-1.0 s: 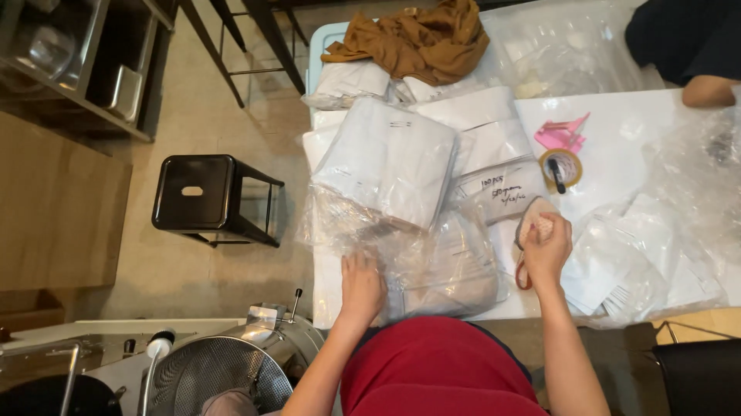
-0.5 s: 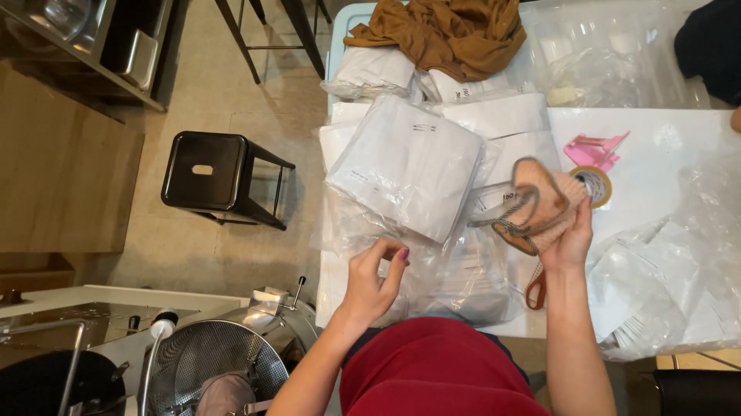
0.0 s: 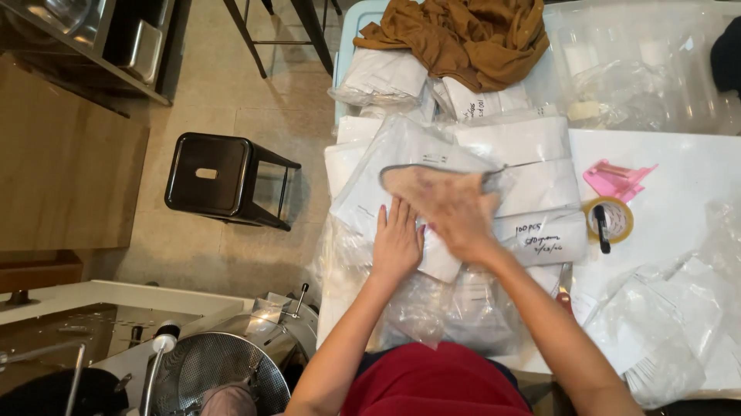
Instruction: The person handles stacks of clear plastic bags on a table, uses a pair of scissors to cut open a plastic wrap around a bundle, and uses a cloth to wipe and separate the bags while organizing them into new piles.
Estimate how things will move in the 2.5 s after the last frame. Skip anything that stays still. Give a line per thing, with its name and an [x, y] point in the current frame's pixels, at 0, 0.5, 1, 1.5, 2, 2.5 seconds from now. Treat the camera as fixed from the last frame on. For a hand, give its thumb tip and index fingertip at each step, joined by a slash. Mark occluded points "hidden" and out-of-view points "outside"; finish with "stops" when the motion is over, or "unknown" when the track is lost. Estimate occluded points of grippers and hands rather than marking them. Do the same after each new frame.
peach cloth with gray trim: [438, 192] [389, 150] [441, 196] [438, 193] [448, 167] [436, 161]
left hand: [423, 226]/[415, 205] [426, 234]/[417, 206] [425, 242]/[417, 218] [423, 239]/[415, 211] [385, 179]/[398, 167] [342, 80]/[339, 104]
right hand: [424, 218]/[415, 189] [366, 180]/[364, 167] [424, 241]/[412, 213] [420, 234]/[407, 204] [436, 196]/[426, 172] [421, 196]/[417, 175]

